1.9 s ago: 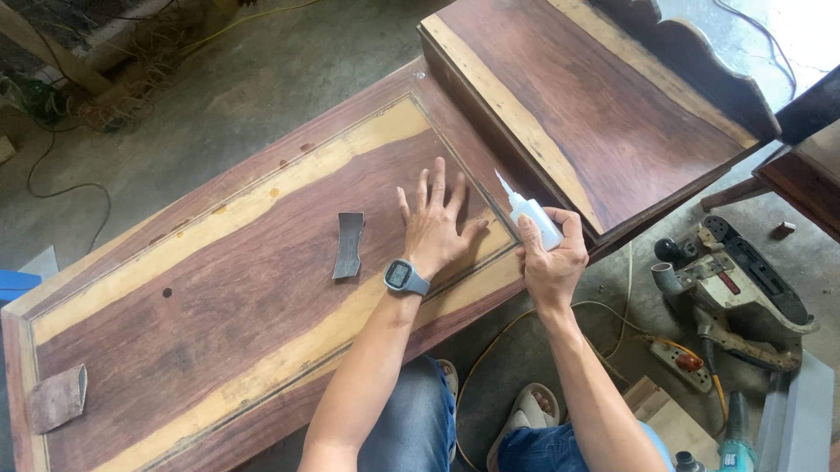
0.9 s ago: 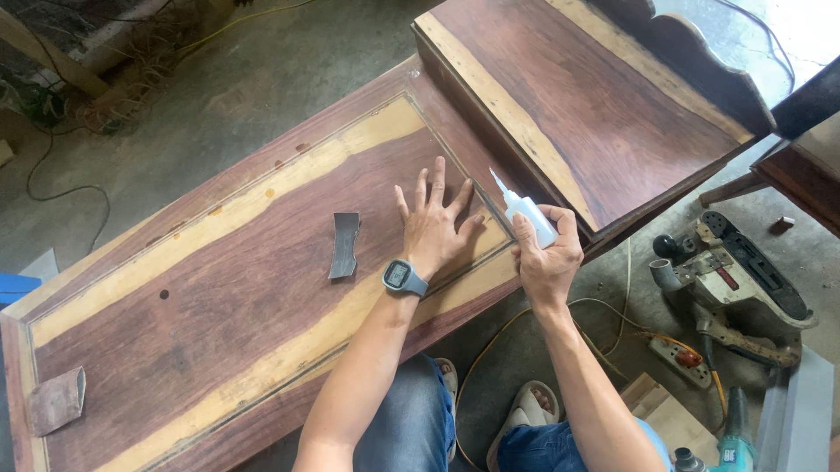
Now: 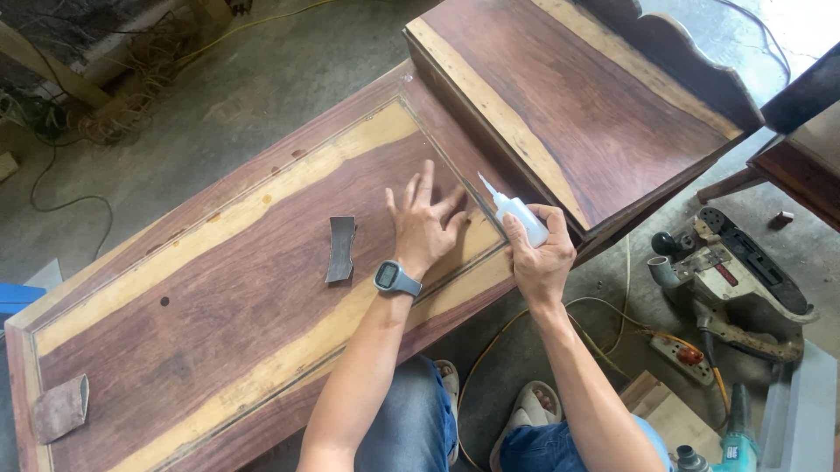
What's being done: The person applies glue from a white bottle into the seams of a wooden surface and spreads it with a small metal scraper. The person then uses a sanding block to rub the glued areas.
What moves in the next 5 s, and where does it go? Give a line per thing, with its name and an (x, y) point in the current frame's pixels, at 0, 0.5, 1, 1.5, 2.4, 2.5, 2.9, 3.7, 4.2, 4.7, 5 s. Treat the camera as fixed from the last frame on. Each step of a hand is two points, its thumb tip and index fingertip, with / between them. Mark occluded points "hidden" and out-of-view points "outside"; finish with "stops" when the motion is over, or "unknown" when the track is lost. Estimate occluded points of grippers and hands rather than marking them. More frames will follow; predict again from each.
white glue bottle: (520, 219) (515, 218) (518, 217) (519, 217) (514, 220) (513, 219) (511, 218) (511, 217) (550, 219) (566, 224) (566, 223)
dark sandpaper strip: (341, 249) (341, 249) (341, 249) (341, 249) (341, 249) (341, 249) (341, 249) (341, 249) (341, 249) (353, 222) (401, 172)
left hand: (465, 215)/(465, 190) (450, 214)/(451, 202) (461, 213)/(449, 178) (472, 216)/(458, 176) (417, 191)/(418, 172) (414, 190)/(420, 179) (414, 188)/(419, 180) (417, 189)/(422, 181) (378, 222)/(358, 192) (352, 238)/(353, 214) (396, 194)/(404, 178)
right hand: (507, 213)/(524, 211) (504, 213)/(516, 209) (505, 214)/(519, 209) (506, 212)/(520, 208) (501, 216)/(513, 212) (497, 216)/(509, 212) (500, 215)/(513, 211) (500, 214)/(510, 210) (539, 225)/(557, 198) (562, 227)/(575, 203) (562, 227)/(573, 204)

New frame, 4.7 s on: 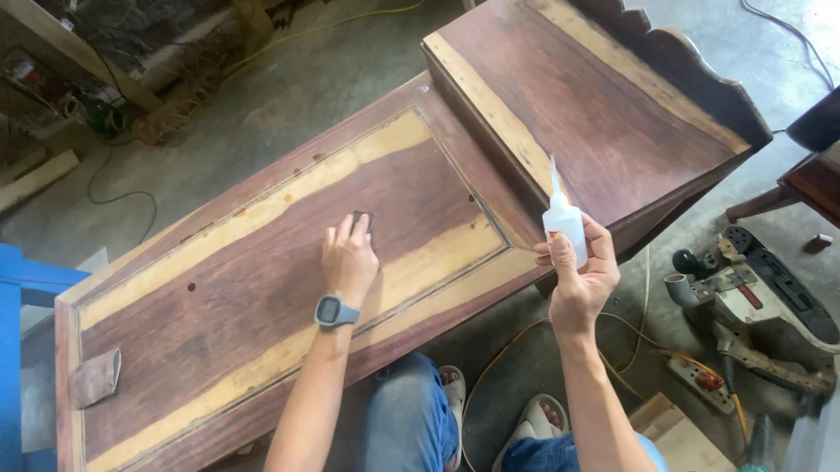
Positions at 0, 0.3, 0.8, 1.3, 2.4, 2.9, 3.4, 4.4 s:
dark sandpaper strip: (361, 220) (413, 175) (421, 177) (414, 215) stops
left hand: (365, 237)/(367, 215) (410, 199)/(418, 184) (406, 212)/(430, 183) (409, 174)/(447, 150) (462, 161)/(439, 137) (447, 153)/(449, 136) (442, 168)/(437, 140) (427, 161)/(447, 137)

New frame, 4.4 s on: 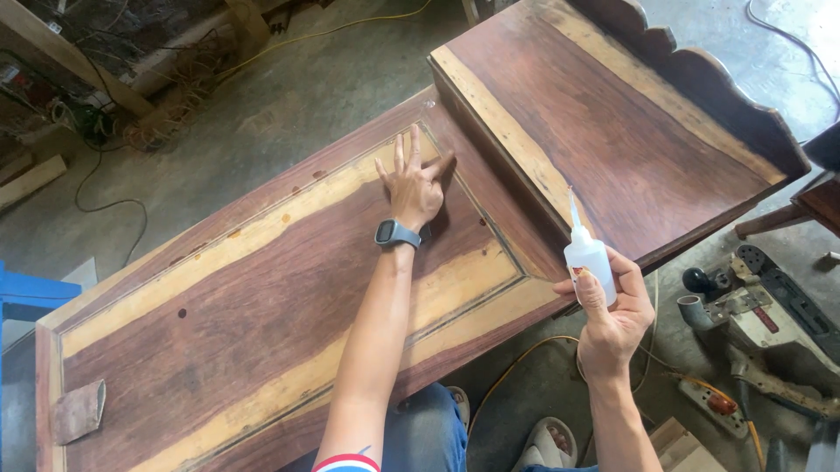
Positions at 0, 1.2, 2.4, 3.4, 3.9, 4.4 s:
white glue bottle: (589, 266) (492, 202) (484, 175) stops
left hand: (432, 179)/(453, 154) (430, 226)/(435, 203) (416, 215)/(427, 200) stops
right hand: (585, 271)/(599, 246) (480, 203)/(495, 191) (471, 171)/(482, 170) (473, 171)/(484, 171) stops

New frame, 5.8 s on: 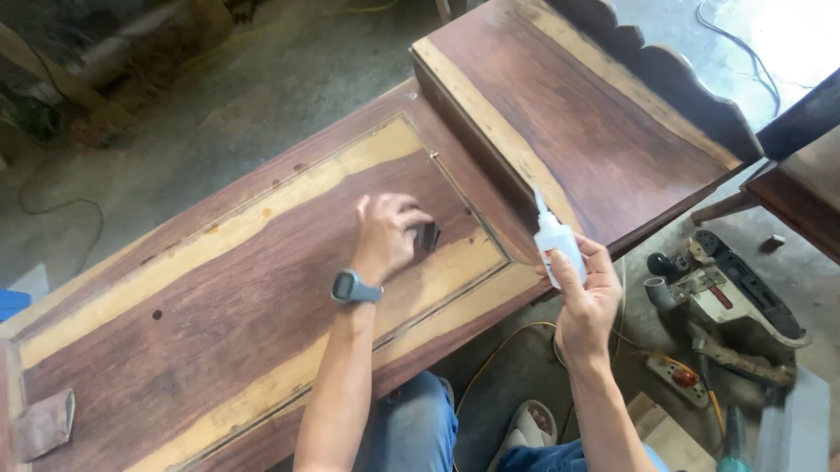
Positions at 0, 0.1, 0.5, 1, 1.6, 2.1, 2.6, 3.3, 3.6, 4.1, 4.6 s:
white glue bottle: (558, 246) (577, 249) (618, 252) (604, 251) (602, 251) (600, 252) (601, 250) (603, 255) (604, 252) stops
dark sandpaper strip: (427, 237) (433, 236) (430, 223) (440, 206) (442, 211) (450, 215) (458, 215) (463, 209) (461, 211) (464, 197) (461, 205)
left hand: (415, 233)/(428, 224) (428, 245)/(437, 226) (415, 218)/(432, 202) (424, 199)/(443, 197) (424, 205)/(446, 206) (433, 203)/(456, 189) (438, 203)/(463, 178) (446, 200)/(471, 170) (446, 203)/(466, 170) (449, 194)/(474, 160) (444, 204)/(469, 178)
right hand: (556, 252)/(568, 234) (576, 250)/(585, 231) (626, 253)/(626, 237) (609, 253)/(611, 236) (603, 253)/(609, 236) (602, 253)/(608, 237) (602, 252)/(609, 236) (604, 255)/(611, 239) (606, 254)/(613, 237) (608, 254)/(614, 237) (616, 249)/(618, 238)

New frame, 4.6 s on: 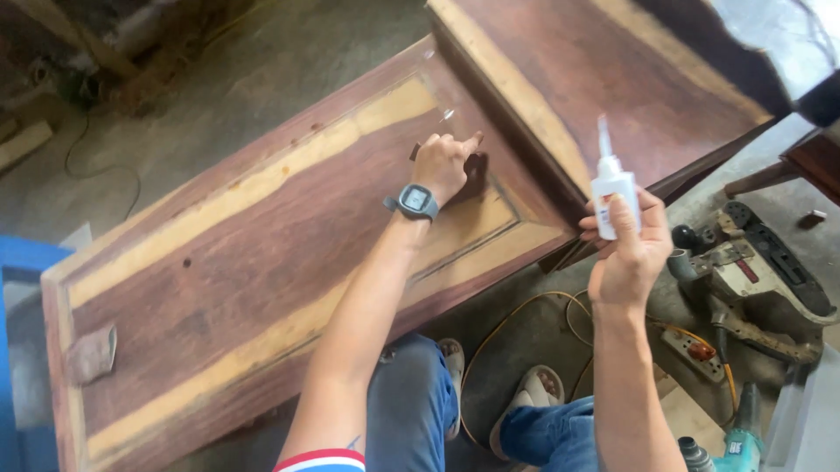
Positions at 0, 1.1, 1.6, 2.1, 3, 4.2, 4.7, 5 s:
white glue bottle: (614, 198) (622, 210) (626, 223) (614, 155) (614, 109) (613, 107) (615, 110) (610, 114)
dark sandpaper strip: (471, 163) (439, 186) (455, 159) (458, 156) (466, 163) (467, 151) (466, 148) (404, 165)
left hand: (455, 161)/(481, 135) (418, 189)/(436, 176) (453, 166)/(472, 162) (453, 175)/(470, 162) (463, 173)/(470, 170) (469, 160)/(466, 165) (474, 154)/(470, 162) (406, 183)/(408, 158)
right hand: (620, 198)/(624, 189) (631, 212)/(625, 193) (637, 224)/(630, 221) (607, 153)/(623, 141) (608, 104)/(622, 90) (610, 104)/(622, 89) (610, 106)/(624, 92) (613, 112)/(626, 100)

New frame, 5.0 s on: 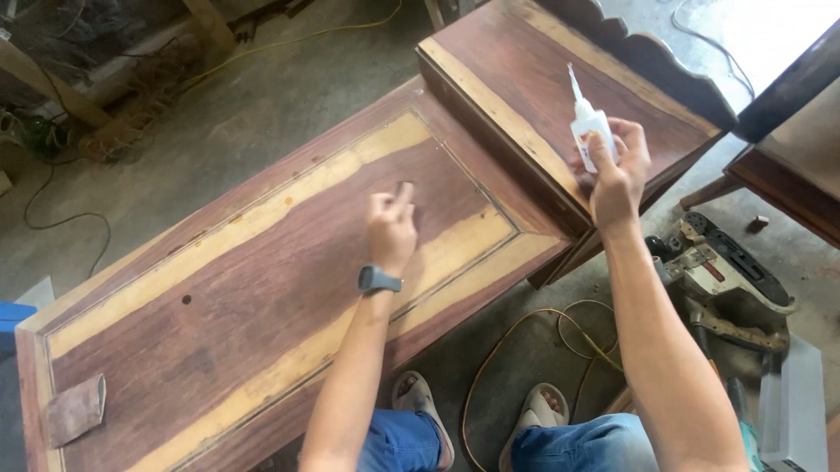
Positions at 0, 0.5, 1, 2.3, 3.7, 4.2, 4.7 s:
white glue bottle: (593, 134) (511, 197) stops
dark sandpaper strip: (404, 191) (371, 185) (382, 185) (388, 185) stops
left hand: (407, 208)/(408, 184) (378, 198)/(370, 181) (388, 197)/(379, 180) (394, 199)/(386, 181) stops
right hand: (596, 132)/(605, 122) (509, 190)/(512, 191) (499, 185)/(502, 187) (497, 191)/(501, 190) (497, 192)/(500, 192) (496, 192)/(500, 192) (502, 190)/(506, 191)

